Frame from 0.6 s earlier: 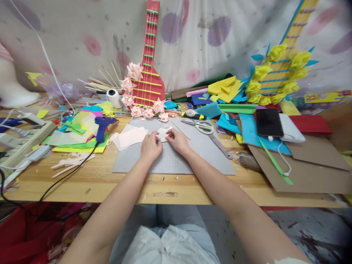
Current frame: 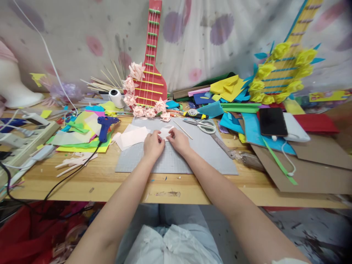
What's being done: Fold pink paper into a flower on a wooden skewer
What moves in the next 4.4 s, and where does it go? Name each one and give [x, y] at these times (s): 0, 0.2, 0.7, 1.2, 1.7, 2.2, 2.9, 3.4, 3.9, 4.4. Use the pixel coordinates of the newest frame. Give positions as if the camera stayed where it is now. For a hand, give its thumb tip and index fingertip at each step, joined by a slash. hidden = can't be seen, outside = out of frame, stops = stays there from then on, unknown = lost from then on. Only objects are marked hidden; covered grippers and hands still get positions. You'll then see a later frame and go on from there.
left hand: [163, 140]/[162, 133] [162, 140]/[162, 134] [166, 140]/[165, 142] [160, 142]/[164, 140] [161, 135]/[160, 129] [166, 137]/[161, 129] [166, 138]/[163, 128] [162, 140]/[163, 138] stops
right hand: [168, 137]/[169, 134] [168, 137]/[169, 134] [168, 137]/[168, 134] [174, 139]/[170, 133] [176, 139]/[172, 132] [177, 138]/[174, 131] [175, 140]/[169, 132] [175, 140]/[170, 135] [174, 140]/[170, 135] [169, 139]/[169, 135]

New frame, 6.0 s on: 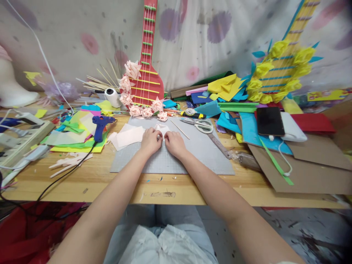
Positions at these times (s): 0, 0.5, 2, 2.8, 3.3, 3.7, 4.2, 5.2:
left hand: [161, 138]/[161, 137] [150, 133]/[155, 127] [153, 134]/[159, 129] [155, 140]/[157, 133] [155, 138]/[154, 131] [155, 138]/[153, 130] [155, 137]/[154, 134] [152, 140]/[156, 138]

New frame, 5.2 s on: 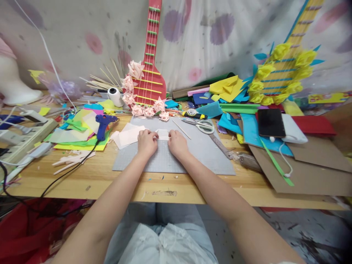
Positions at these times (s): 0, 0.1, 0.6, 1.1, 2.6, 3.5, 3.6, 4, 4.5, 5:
left hand: [154, 139]/[158, 137] [152, 138]/[155, 136] [146, 132]/[148, 128] [159, 138]/[158, 128] [156, 138]/[160, 134] [157, 135]/[156, 136] [158, 135]/[156, 136] [157, 136]/[155, 138] [158, 136]/[155, 138] [159, 136]/[159, 136]
right hand: [172, 139]/[169, 136] [173, 139]/[169, 137] [175, 136]/[175, 135] [178, 133]/[179, 131] [172, 137]/[168, 133] [169, 137]/[170, 132] [169, 136]/[170, 132] [169, 136]/[170, 133] [169, 136]/[169, 135] [165, 137]/[168, 136]

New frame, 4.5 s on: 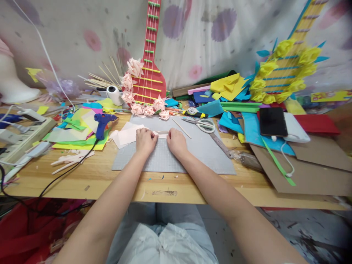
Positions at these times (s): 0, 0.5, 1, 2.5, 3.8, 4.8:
left hand: [158, 135]/[155, 137] [159, 135]/[159, 135] [159, 136]/[156, 135] [154, 137]/[154, 131] [152, 135]/[151, 130] [150, 135]/[149, 129]
right hand: [169, 136]/[169, 134] [165, 136]/[168, 135] [170, 135]/[169, 134] [173, 135]/[171, 133] [160, 141]/[156, 139] [160, 143]/[155, 139]

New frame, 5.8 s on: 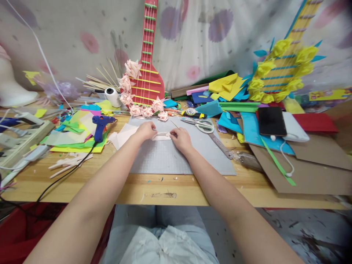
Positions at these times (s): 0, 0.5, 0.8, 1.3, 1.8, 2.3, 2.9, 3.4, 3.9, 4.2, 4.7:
pale pink paper piece: [162, 136] [164, 136] [164, 138] [162, 140] [160, 141] [160, 131] [157, 136] [157, 137] [156, 136] [155, 136] [154, 134]
left hand: [156, 132]/[155, 129] [158, 135]/[158, 134] [157, 137]/[160, 134] [155, 142]/[159, 141] [156, 139]/[156, 135] [159, 133]/[157, 132] [153, 130]/[156, 131] [153, 131]/[155, 131] [156, 132]/[157, 132] [155, 133]/[155, 131] [158, 134]/[154, 131]
right hand: [171, 135]/[170, 134] [170, 135]/[169, 132] [169, 137]/[167, 135] [166, 140]/[167, 140] [165, 142]/[165, 141] [164, 136]/[167, 131] [160, 139]/[163, 134] stops

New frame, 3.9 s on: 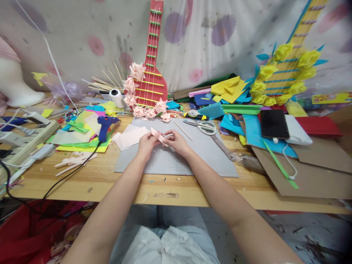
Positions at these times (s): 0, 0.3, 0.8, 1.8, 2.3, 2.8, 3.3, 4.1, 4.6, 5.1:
pale pink paper piece: [159, 136] [158, 136] [157, 135] [155, 135] [155, 135] [156, 136] [155, 135] [155, 137] [155, 136] [171, 126]
left hand: [159, 132]/[160, 133] [159, 133]/[158, 132] [161, 135]/[157, 132] [159, 134]/[154, 131] [158, 134]/[152, 132] [158, 134]/[153, 133] [161, 136]/[154, 131] [151, 132]/[142, 130] [148, 131]/[137, 127] [133, 129]/[125, 123]
right hand: [162, 141]/[165, 136] [162, 142]/[164, 136] [161, 141]/[165, 136] [161, 138]/[163, 142] [163, 140]/[166, 144] [161, 142]/[164, 144] [162, 140]/[163, 144] [163, 141]/[164, 146] [164, 141]/[165, 146] [179, 129]/[179, 133]

